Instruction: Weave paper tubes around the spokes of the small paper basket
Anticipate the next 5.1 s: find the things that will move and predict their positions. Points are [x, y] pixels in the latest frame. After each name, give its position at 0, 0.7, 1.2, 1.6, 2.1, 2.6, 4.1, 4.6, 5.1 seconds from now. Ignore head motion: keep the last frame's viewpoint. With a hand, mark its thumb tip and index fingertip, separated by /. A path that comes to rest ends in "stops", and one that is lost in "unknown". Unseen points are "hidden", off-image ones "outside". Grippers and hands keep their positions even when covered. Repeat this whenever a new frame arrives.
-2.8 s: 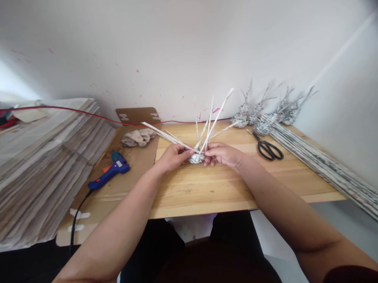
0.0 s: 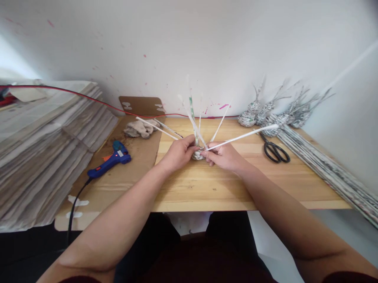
blue hot glue gun: [116, 156] [116, 156] [116, 156] [116, 156] [116, 156] [116, 156] [167, 164] [175, 159] [174, 157]
left hand: [197, 148]/[195, 150] [197, 144]/[192, 145] [199, 145]/[194, 144] [200, 149]/[197, 144] [199, 143]/[195, 143] [170, 126]/[177, 138] [177, 184]/[175, 173] [186, 175]/[182, 168] [185, 172]/[180, 167]
right hand: [201, 153]/[205, 157] [200, 152]/[202, 154] [204, 149]/[206, 157] [201, 153]/[203, 159] [199, 151]/[203, 159] [200, 148]/[205, 155] [200, 155]/[202, 157] [199, 157]/[201, 161] [198, 157]/[196, 159]

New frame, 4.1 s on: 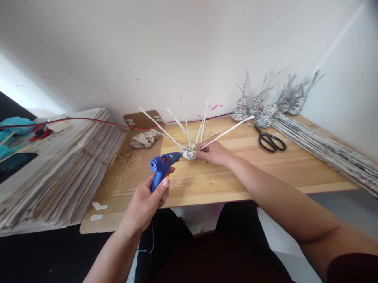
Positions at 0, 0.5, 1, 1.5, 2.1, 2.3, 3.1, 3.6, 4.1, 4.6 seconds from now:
blue hot glue gun: [163, 165] [170, 160] [169, 158] [167, 157] [168, 157] stops
left hand: [170, 179]/[172, 172] [178, 171]/[178, 168] [176, 169]/[176, 167] [175, 167]/[175, 167] [177, 167]/[177, 165] [178, 166]/[178, 166] [180, 166]/[178, 168] [180, 167]/[177, 172] [180, 167]/[174, 177] [180, 168]/[172, 179]

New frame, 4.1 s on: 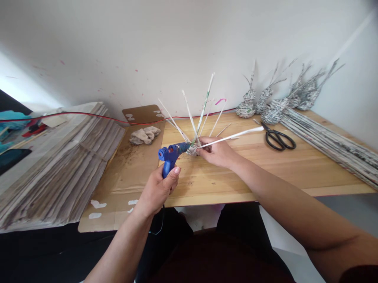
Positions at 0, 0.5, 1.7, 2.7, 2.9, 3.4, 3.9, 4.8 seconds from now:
blue hot glue gun: [171, 155] [172, 155] hidden [124, 174] stops

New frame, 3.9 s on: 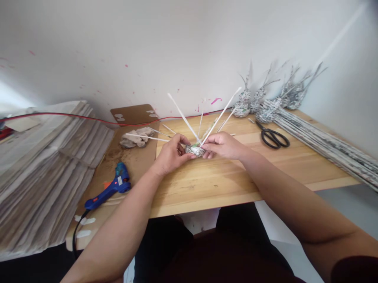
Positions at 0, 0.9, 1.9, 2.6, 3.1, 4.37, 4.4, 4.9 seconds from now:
small woven paper basket with long spokes: [194, 149] [195, 149] [193, 153] [193, 156] stops
left hand: [196, 156]/[188, 145] [197, 154]/[196, 141] [190, 144]/[195, 143] [193, 145]/[191, 149] [192, 145]/[190, 149] [191, 157]/[194, 151] stops
right hand: [200, 148]/[200, 150] [199, 152]/[196, 154] [198, 156]/[195, 158] [198, 157]/[195, 159] [197, 157]/[192, 157] [196, 160]/[192, 160] stops

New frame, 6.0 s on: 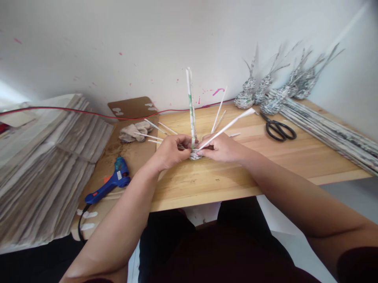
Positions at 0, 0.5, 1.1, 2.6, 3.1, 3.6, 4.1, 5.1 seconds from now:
small woven paper basket with long spokes: [195, 153] [194, 153] [193, 144] [189, 144] [193, 145] [192, 145] [197, 130] [199, 140]
left hand: [190, 153]/[191, 153] [194, 153]/[197, 138] [188, 144]/[188, 132] [186, 143]/[186, 133] [188, 145]/[189, 133] [190, 144]/[192, 129] [183, 133]/[182, 126] [195, 147]/[194, 143]
right hand: [198, 153]/[196, 155] [199, 152]/[195, 154] [211, 122]/[207, 127] [194, 139]/[195, 136] [197, 140]/[197, 145] [192, 142]/[197, 145] [205, 125]/[209, 131] [204, 144]/[207, 143]

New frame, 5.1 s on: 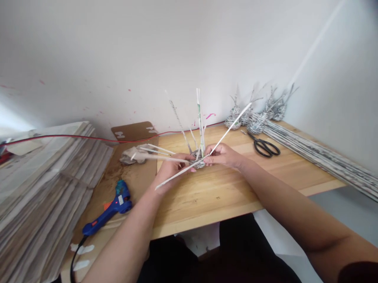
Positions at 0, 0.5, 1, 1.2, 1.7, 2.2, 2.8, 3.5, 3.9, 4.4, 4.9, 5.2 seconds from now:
small woven paper basket with long spokes: [198, 160] [192, 153] [198, 160] [198, 160] [197, 160] [195, 158] [193, 160] [194, 160] [192, 158] [195, 163] stops
right hand: [203, 163]/[206, 162] [204, 153]/[207, 145] [200, 169]/[200, 164] [198, 171]/[198, 165] [196, 169]/[198, 165] [199, 164]/[199, 164] [197, 165]/[196, 163] [195, 167]/[198, 164] [194, 166]/[198, 163] [195, 156]/[199, 158] [195, 157]/[199, 157] [194, 159]/[196, 157]

